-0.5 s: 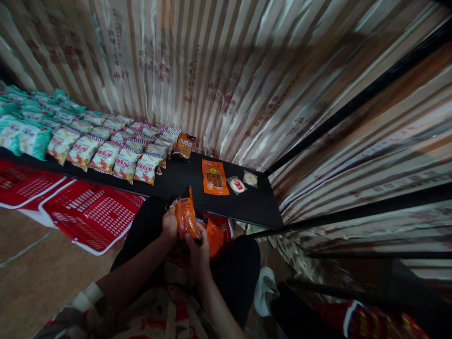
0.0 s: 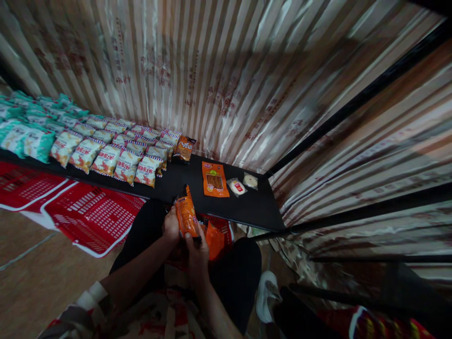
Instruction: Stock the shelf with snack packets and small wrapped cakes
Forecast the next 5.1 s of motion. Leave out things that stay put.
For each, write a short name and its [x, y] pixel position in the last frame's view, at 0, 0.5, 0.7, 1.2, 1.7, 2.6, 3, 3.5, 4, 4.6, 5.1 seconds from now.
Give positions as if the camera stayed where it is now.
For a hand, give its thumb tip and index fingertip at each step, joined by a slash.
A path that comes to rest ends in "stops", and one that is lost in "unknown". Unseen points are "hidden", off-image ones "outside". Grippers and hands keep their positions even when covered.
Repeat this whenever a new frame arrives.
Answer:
orange and black snack packet: [186, 214] [187, 209] [189, 207] [183, 208] [180, 205] [185, 188] [189, 183] [188, 175] [189, 166] [186, 158] [185, 155]
right hand: [188, 233]/[195, 220] [190, 231]/[195, 218] [189, 231]/[195, 217] [181, 237]/[178, 220] [188, 228]/[187, 216] [185, 195]/[186, 195] [188, 189]/[188, 190] [188, 181]/[188, 182] [188, 171]/[189, 172] [185, 165]/[189, 164] [184, 161]/[187, 162]

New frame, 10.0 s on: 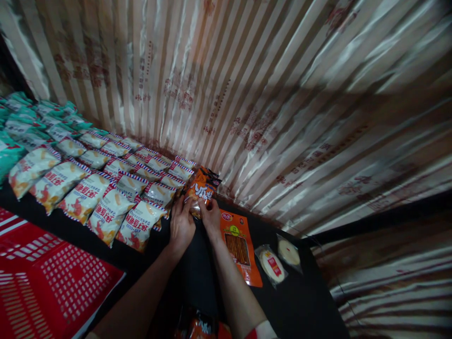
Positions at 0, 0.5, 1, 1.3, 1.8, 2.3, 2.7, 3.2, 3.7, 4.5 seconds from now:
left hand: [186, 213]/[192, 198] [186, 214]/[192, 202] [187, 215]/[193, 203] [187, 214]/[194, 203] [188, 216]/[195, 205] [188, 216]/[196, 206] [189, 216]/[196, 207] [191, 233]/[199, 224] [190, 282]/[197, 269] outside
right hand: [201, 199]/[204, 200] [197, 199]/[201, 199] [198, 200]/[204, 198] [198, 200]/[204, 197] [204, 202]/[205, 199] [212, 193]/[208, 189] [212, 192]/[206, 188] [207, 215]/[207, 208] [197, 261]/[188, 250] outside

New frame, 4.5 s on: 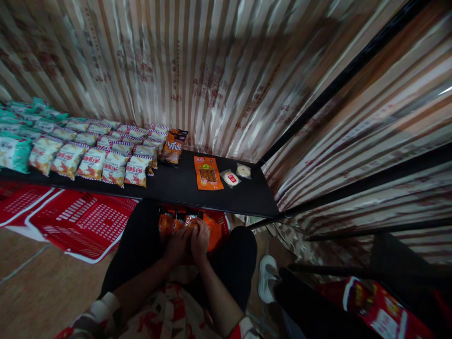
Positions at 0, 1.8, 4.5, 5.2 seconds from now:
left hand: [187, 241]/[192, 231] [186, 238]/[188, 233] [183, 213]/[180, 213] unknown
right hand: [197, 227]/[195, 222] [198, 232]/[197, 231] [190, 227]/[191, 223] [187, 227]/[187, 221]

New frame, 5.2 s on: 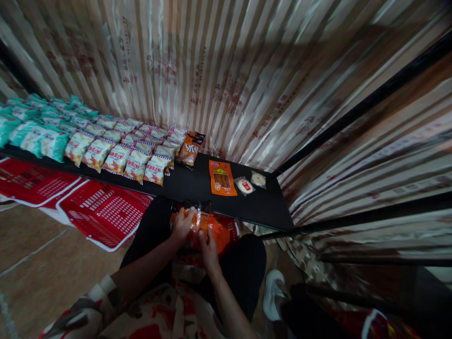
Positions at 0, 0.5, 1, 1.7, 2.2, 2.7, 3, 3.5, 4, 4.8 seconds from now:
orange and black snack packet: [202, 223] [199, 220] [201, 214] [200, 211] [199, 208] [198, 206] [192, 203] [184, 198] stops
right hand: [201, 231]/[200, 224] [202, 227]/[202, 222] [206, 218]/[203, 217] [203, 220]/[204, 216] [200, 219]/[206, 212] [195, 219]/[202, 210] [188, 219]/[196, 207] [183, 224]/[185, 207] [182, 229]/[180, 212] [192, 210]/[192, 205]

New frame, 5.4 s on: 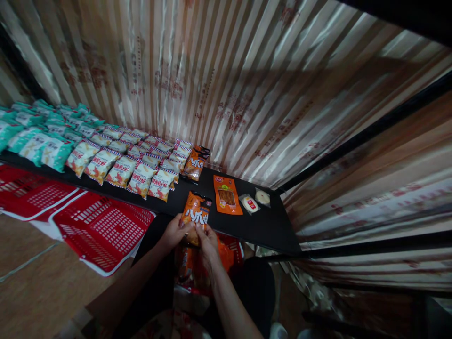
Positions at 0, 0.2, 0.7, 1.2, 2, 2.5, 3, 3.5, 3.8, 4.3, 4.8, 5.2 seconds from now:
orange and black snack packet: [195, 217] [196, 212] [198, 198] [197, 185] [198, 172] [196, 169] stops
left hand: [194, 224]/[190, 219] [193, 219]/[189, 212] [192, 206]/[187, 197] [192, 196]/[186, 186] [191, 190]/[190, 178] [189, 189]/[189, 176] stops
right hand: [197, 224]/[196, 223] [197, 218]/[197, 217] [196, 205]/[198, 205] [196, 192]/[198, 193] [197, 178]/[199, 178] [196, 175]/[198, 175] [194, 175]/[195, 175] [197, 175]/[199, 172] stops

